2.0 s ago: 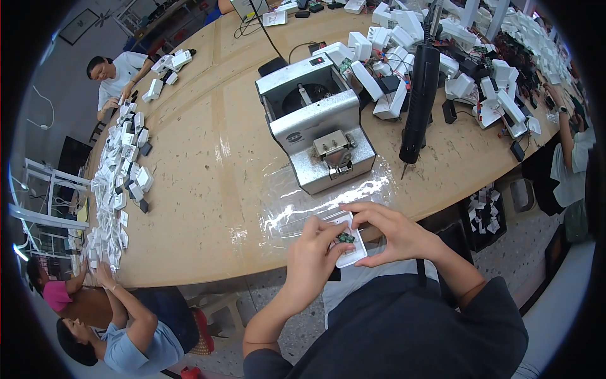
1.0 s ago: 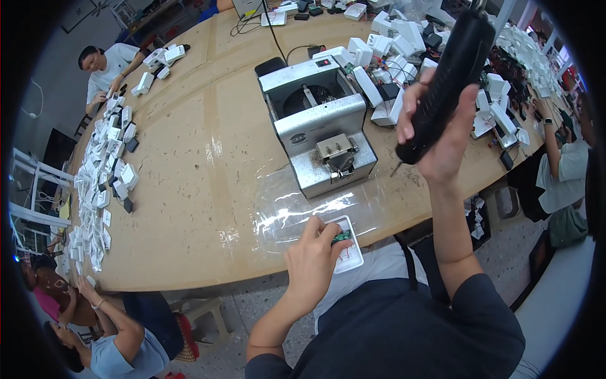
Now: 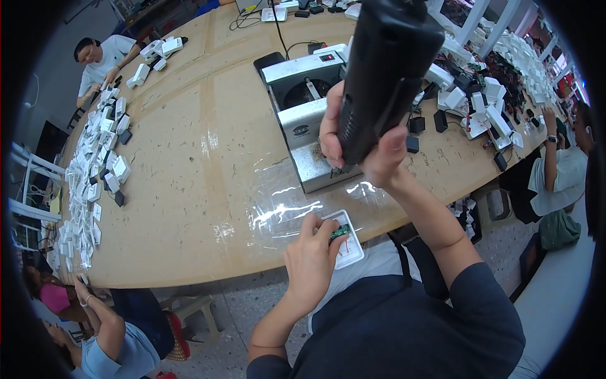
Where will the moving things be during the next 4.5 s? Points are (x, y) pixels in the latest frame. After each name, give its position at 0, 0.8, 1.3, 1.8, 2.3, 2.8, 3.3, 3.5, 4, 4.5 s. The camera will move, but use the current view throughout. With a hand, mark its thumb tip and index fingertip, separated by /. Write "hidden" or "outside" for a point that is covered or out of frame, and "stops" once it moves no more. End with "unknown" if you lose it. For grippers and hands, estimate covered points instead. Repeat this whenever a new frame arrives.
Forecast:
black electric screwdriver: (383, 81) (403, 160) (395, 175) (440, 161) (422, 113) stops
white plastic housing with circuit board: (344, 241) (347, 242) (347, 244) (312, 250) (124, 182) (129, 199) stops
white plastic housing with circuit board: hidden hidden hidden hidden (451, 97) (478, 79) (475, 119) (508, 134) (511, 132) (501, 100)
white plastic housing with circuit board: hidden hidden hidden hidden hidden (452, 90) (439, 119) (465, 141) (438, 129) (446, 147)
left hand: (343, 235)/(335, 228) (343, 237)/(334, 228) (340, 236)/(333, 228) (306, 245)/(302, 231) (138, 199)/(131, 191) (171, 176)/(152, 160) (439, 216)/(445, 182) (458, 179)/(461, 145) (445, 142)/(448, 118) (436, 151)/(435, 117)
right hand: (411, 137)/(327, 110) (423, 210)/(350, 181) (408, 221)/(344, 195) (460, 190)/(393, 166) (464, 104)/(454, 87) (500, 82)/(488, 73) (487, 107)/(473, 99) (506, 118)/(500, 106) (517, 123)/(507, 106) (527, 109)/(518, 84)

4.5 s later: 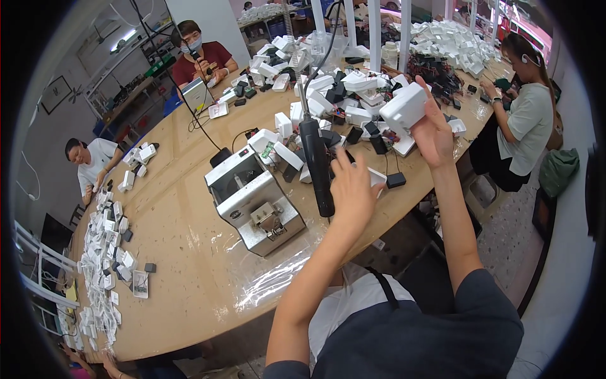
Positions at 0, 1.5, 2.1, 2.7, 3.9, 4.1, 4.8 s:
black electric screwdriver: (317, 166) (317, 166) (317, 166) (317, 166) (259, 156) (255, 165) (286, 198)
white plastic housing with circuit board: (404, 107) (288, 291) (301, 281) (308, 282) stops
left hand: (368, 184)/(354, 156) (268, 283)/(263, 269) (284, 287)/(280, 267) (307, 282)/(302, 271) stops
right hand: (430, 99)/(417, 79) (315, 298)/(307, 302) (318, 303)/(304, 282) (328, 302)/(315, 274) (271, 157)/(249, 176) (261, 186)/(246, 184) (310, 231)/(275, 232)

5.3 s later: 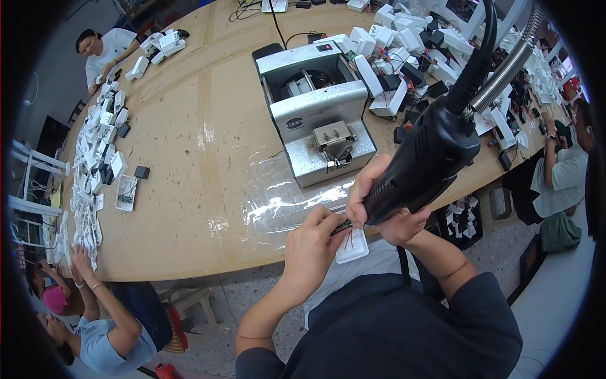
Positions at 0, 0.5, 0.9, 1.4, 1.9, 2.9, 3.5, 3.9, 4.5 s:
black electric screwdriver: (419, 163) (385, 196) (417, 105) (417, 105) (417, 105) (417, 105) (417, 105) (437, 101) (388, 67)
white plastic housing with circuit board: (351, 241) (351, 246) (152, 191) (127, 183) stops
white plastic housing with circuit board: (443, 143) (443, 143) (443, 143) (476, 177) (374, 258) (338, 236) (345, 236) stops
left hand: (345, 233)/(343, 219) (340, 234)/(337, 223) (158, 202)/(147, 190) (418, 238)/(424, 186) (327, 281)/(326, 222) (329, 243)/(330, 219) (344, 230)/(329, 223) (347, 231)/(331, 227) (347, 232)/(335, 223)
right hand: (435, 221)/(359, 189) (352, 222)/(338, 211) (413, 146)/(420, 120) (465, 197)/(473, 152) (384, 276)/(350, 253) (357, 254)/(339, 232) (399, 170)/(426, 139) (431, 106)/(407, 95) (413, 89)/(336, 82)

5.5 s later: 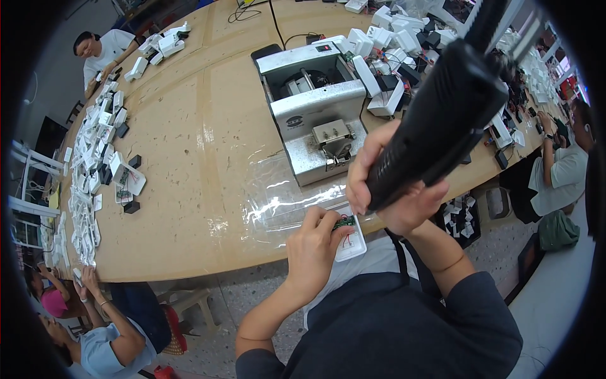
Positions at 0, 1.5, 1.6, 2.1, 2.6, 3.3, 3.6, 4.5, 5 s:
black electric screwdriver: (431, 128) (408, 93) stops
white plastic housing with circuit board: (348, 238) (138, 182) (135, 171) stops
white plastic housing with circuit board: hidden (451, 73) (451, 73) (444, 74) (480, 53) (341, 247) (312, 245) (336, 232) (341, 233)
left hand: (353, 228)/(339, 220) (149, 196)/(139, 183) (142, 190)/(129, 173) (369, 255)/(374, 231) (415, 219)/(411, 169) (315, 275)/(307, 255) (305, 262)/(277, 232) (304, 238)/(320, 208) (333, 235)/(330, 221)
right hand: (460, 190)/(361, 154) (420, 122)/(408, 111) (449, 97)/(451, 86) (441, 96)/(446, 91) (495, 58)/(461, 34) (368, 244)/(359, 237) (329, 264)/(324, 242) (350, 257)/(335, 237) (358, 255)/(336, 225)

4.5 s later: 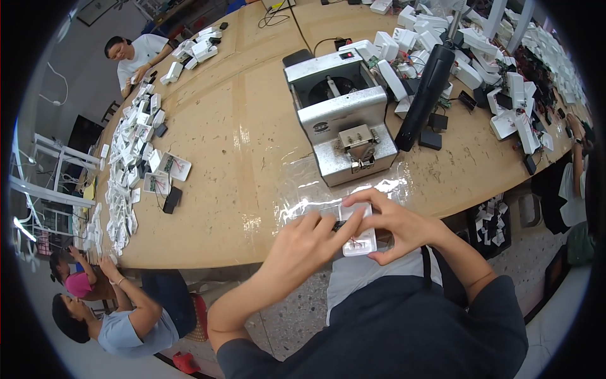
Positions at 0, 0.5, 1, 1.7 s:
black electric screwdriver: (425, 97) (425, 97) (428, 95) (389, 72)
left hand: (330, 235)/(346, 208) (358, 234)/(356, 220) (363, 233)/(359, 221) (363, 234)/(364, 220)
right hand: (373, 256)/(359, 236) (381, 255)/(362, 224) (422, 114)/(442, 94) (440, 95)/(363, 67)

